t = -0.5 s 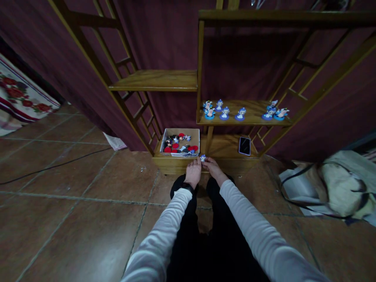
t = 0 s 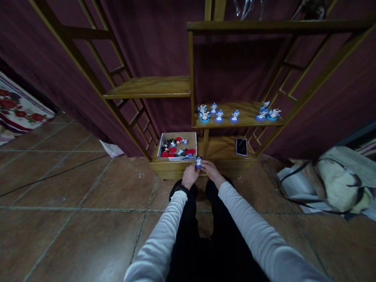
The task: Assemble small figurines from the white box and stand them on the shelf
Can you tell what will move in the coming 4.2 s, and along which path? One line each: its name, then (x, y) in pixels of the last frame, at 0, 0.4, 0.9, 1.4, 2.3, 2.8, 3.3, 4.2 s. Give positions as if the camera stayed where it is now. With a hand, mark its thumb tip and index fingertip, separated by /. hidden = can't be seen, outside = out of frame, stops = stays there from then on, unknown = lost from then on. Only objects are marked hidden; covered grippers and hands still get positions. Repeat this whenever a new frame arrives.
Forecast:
left hand: (199, 169)/(198, 164) (199, 167)/(199, 163) (198, 166)/(198, 163) (197, 165)/(198, 164) (193, 160)/(198, 166) (192, 161)/(198, 165) (191, 161)/(198, 166) (197, 164)/(196, 163)

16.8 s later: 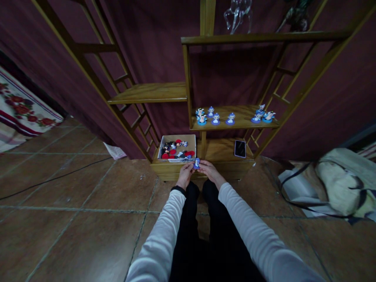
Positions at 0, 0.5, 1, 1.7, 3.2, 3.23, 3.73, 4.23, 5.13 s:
left hand: (194, 165)/(195, 163) (195, 165)/(195, 163) (197, 166)/(195, 163) (200, 168)/(199, 164) (199, 166)/(198, 165) (199, 166)/(198, 165) (201, 169)/(196, 167) stops

